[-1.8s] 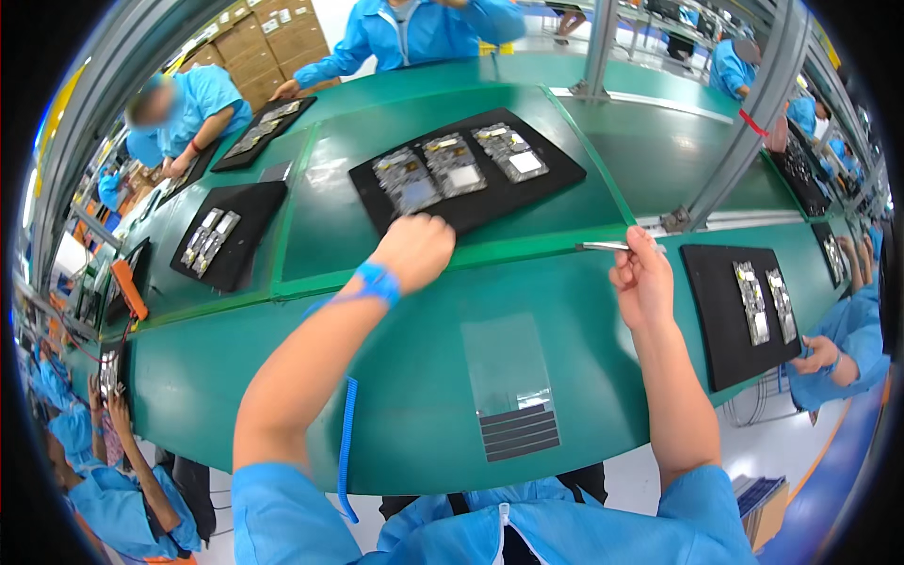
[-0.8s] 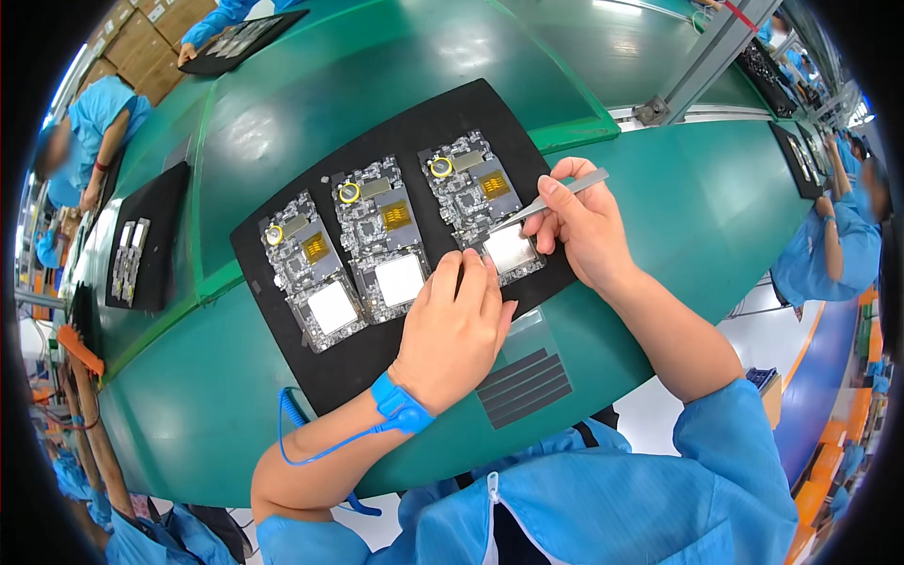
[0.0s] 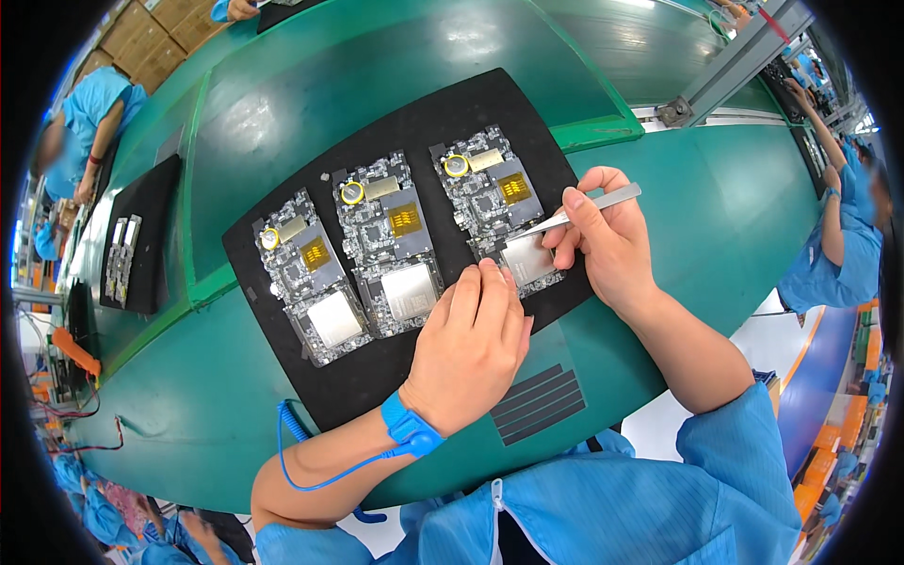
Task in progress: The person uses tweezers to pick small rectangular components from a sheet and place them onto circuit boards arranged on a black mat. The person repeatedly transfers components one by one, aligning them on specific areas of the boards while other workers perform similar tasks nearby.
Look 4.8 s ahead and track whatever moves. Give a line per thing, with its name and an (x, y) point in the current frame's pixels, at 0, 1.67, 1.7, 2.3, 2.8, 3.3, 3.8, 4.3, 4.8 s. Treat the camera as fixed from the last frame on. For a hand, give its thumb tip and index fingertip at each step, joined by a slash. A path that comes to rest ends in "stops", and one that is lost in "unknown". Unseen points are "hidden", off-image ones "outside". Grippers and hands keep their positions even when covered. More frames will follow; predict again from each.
metal tweezers: (582, 210) (621, 263) (623, 274) (624, 344) (627, 341) (491, 233) (483, 233) stops
small black rectangular pad: hidden hidden hidden (556, 365) (557, 365) (404, 277) stops
left hand: (513, 324)/(508, 276) (515, 397)/(535, 365) (517, 417)/(539, 387) (528, 413)/(541, 376) (531, 415)/(542, 380) (461, 365)/(409, 306) (487, 366)/(434, 305) stops
right hand: (574, 191)/(577, 188) (612, 247)/(623, 230) (628, 250)/(635, 234) (620, 333)/(630, 326) (626, 328)/(635, 321) (490, 209)/(495, 198) (479, 209)/(484, 197) (474, 215)/(482, 204) (476, 215)/(482, 204)

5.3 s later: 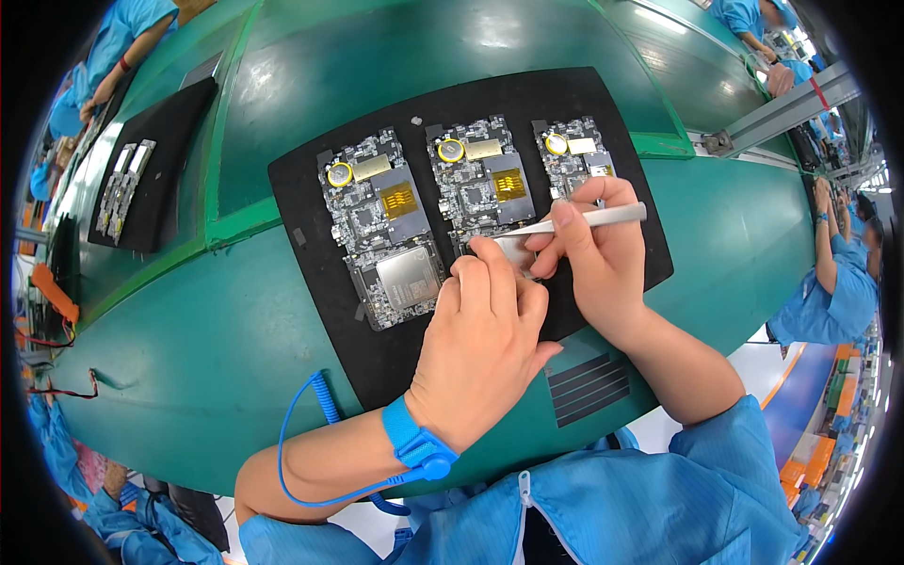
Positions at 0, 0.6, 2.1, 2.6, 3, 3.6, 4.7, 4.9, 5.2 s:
metal tweezers: (572, 223) (566, 245) (664, 339) (673, 283) (490, 207) (484, 217) (488, 240) (479, 251) (479, 257)
small black rectangular pad: hidden hidden (600, 356) (602, 298) (404, 256) (401, 257) (394, 261) stops
left hand: (538, 348)/(513, 278) (540, 347)/(509, 280) (558, 422)/(569, 388) (530, 413)/(545, 352) (467, 352)/(421, 305) (474, 342)/(431, 295) (444, 337)/(431, 294) (441, 345)/(427, 297) (440, 344)/(426, 296)
right hand: (561, 208)/(571, 197) (547, 241)/(560, 223) (668, 325)/(672, 320) (694, 261)/(692, 249) (482, 183)/(490, 177) (483, 192)/(492, 182) (478, 234)/(498, 211) (465, 252)/(481, 225) (454, 255)/(473, 231)

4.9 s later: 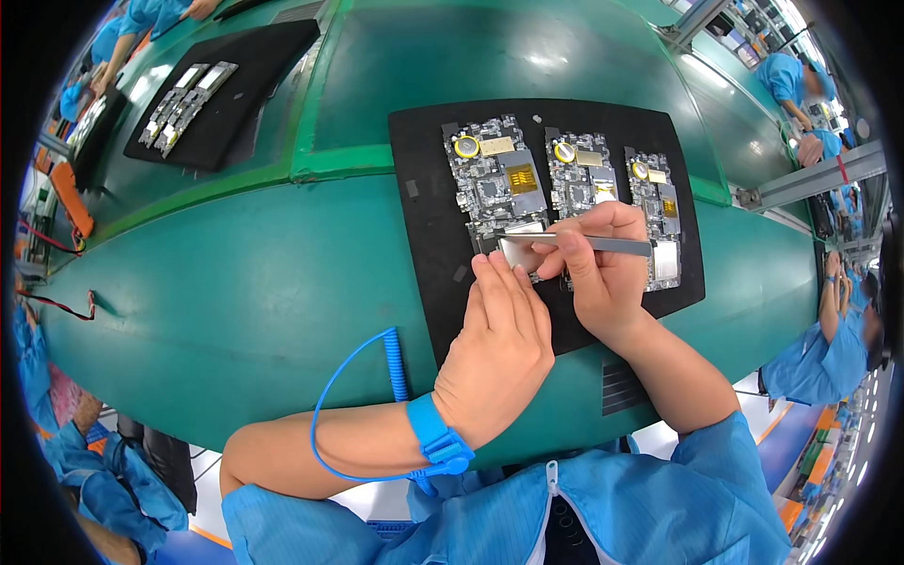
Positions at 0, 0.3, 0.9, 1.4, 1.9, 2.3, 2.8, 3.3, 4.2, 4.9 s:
metal tweezers: (576, 242) (573, 247) (742, 268) (715, 258) (744, 266) (769, 273) (689, 342) (683, 344) (695, 327) (729, 292)
black mat with three circuit boards: (565, 229) (565, 229) (579, 228) (604, 232) (733, 275) (764, 295) stops
black mat with three circuit boards: hidden hidden outside outside outside outside outside outside (551, 50) (559, 254)
small black rectangular pad: hidden hidden hidden hidden hidden hidden (630, 359) (630, 359) (648, 333) (690, 303)
left hand: (515, 323)/(513, 275) (514, 322)/(512, 274) (468, 237)/(439, 209) (480, 168)/(470, 130) (746, 293)/(738, 260) (562, 361)/(593, 344) (586, 398)/(620, 374) (585, 398)/(619, 374) (528, 103)/(520, 96) (509, 392)/(520, 366)
right hand: (565, 239)/(580, 220) (553, 241)/(571, 224) (752, 231)/(737, 216) (701, 268)/(698, 256) (798, 308)/(804, 307) (792, 250)/(756, 245) (685, 329)/(679, 338) (683, 333)/(678, 338) (711, 314)/(698, 310) (750, 273)/(735, 267)

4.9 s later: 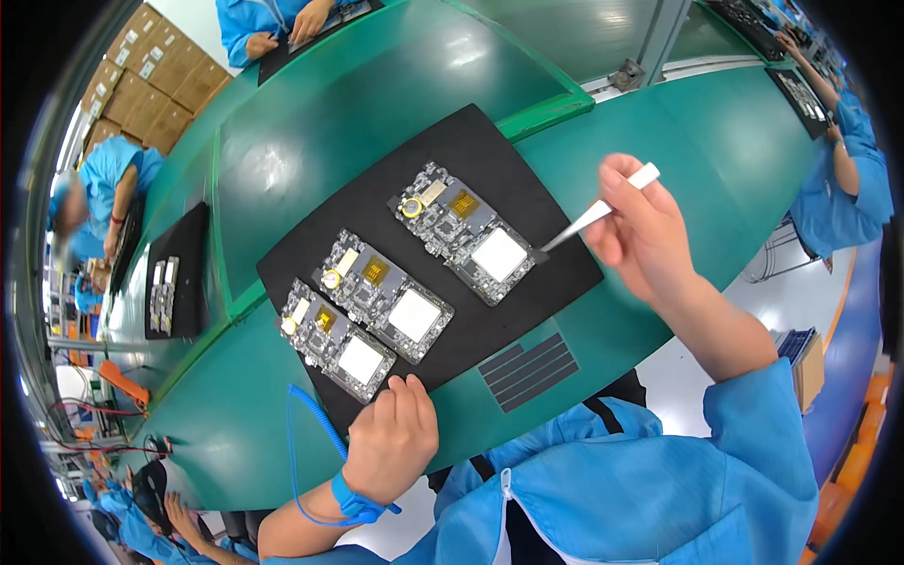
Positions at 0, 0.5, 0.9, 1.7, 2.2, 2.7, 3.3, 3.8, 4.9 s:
metal tweezers: (600, 209) (527, 196) (530, 198) (530, 200) (530, 199) (530, 199) (529, 207) (543, 241) (598, 329)
small black rectangular pad: (538, 256) (479, 256) stops
left hand: (414, 406)/(406, 384) (520, 312)/(507, 278) (516, 318)/(504, 282) unknown
right hand: (610, 171)/(596, 175) (515, 174)/(519, 175) (515, 174)/(522, 175) (516, 177)/(523, 176) (516, 178)/(522, 175) (515, 180)/(521, 176) (517, 195)/(525, 186) (519, 244)/(527, 238) (598, 317)/(607, 304)

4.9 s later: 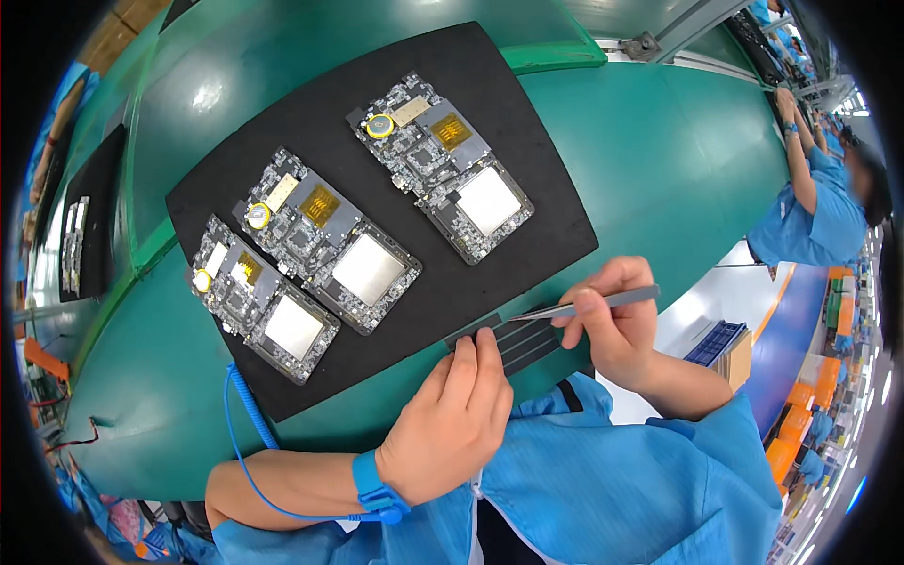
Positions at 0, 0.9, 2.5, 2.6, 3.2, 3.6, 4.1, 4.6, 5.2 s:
metal tweezers: (582, 307) (591, 268) (415, 207) (415, 216) (419, 258) (515, 255) (574, 304) (583, 295) (317, 236)
small black rectangular pad: (493, 321) (506, 300) (350, 268) (344, 269) (336, 277) stops
small black rectangular pad: hidden hidden hidden hidden hidden hidden (491, 321) (504, 319) (302, 306)
left hand: (491, 401)/(489, 361) (485, 405)/(483, 360) (423, 333)/(383, 296) (424, 332)/(386, 294) (427, 352)/(404, 311) (477, 415)/(468, 365) (478, 405)/(473, 367) (489, 400)/(484, 361) (391, 368)/(326, 332)
right hand: (584, 293)/(594, 280) (606, 235)/(607, 227) (404, 186)/(414, 173) (406, 209)/(418, 199) (402, 261)/(423, 254) (524, 220)/(540, 196) (576, 292)/(590, 278) (594, 275)/(602, 262) (288, 207)/(308, 191)

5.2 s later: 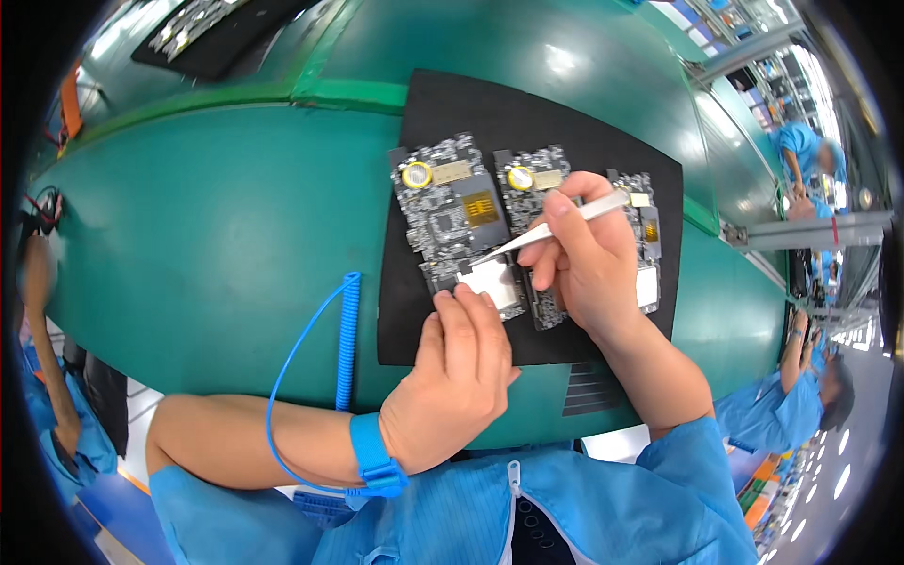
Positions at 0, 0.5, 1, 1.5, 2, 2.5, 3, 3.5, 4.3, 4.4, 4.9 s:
metal tweezers: (551, 229) (547, 240) (545, 240) (549, 244) (560, 272) (544, 287) (659, 268) (685, 295) (673, 338) (671, 344) (660, 377)
black mat with three circuit boards: (537, 233) (537, 233) (537, 233) (537, 233) (537, 233) (537, 233) (537, 233) (534, 240) (719, 339) (738, 348) (738, 348)
black mat with three circuit boards: hidden hidden hidden hidden (566, 43) (566, 43) (566, 43) (566, 43) (573, 35) (575, 39) (613, 214)
left hand: (496, 365)/(479, 303) (502, 359)/(481, 305) (495, 360)/(479, 305) (487, 348)/(474, 313) (486, 363)/(472, 311) (489, 363)/(479, 306) (486, 381)/(473, 319) (377, 198)/(375, 214) (558, 80)/(551, 76) (551, 76)/(541, 72) (523, 294)/(541, 267)
right hand: (561, 195)/(560, 191) (554, 208)/(558, 207) (550, 207)/(556, 206) (552, 215)/(558, 210) (566, 259)/(586, 249) (533, 285)/(551, 276) (682, 232)/(679, 214) (680, 265)/(668, 262) (777, 349)/(780, 348) (788, 341)/(792, 334) (671, 369)/(650, 371)

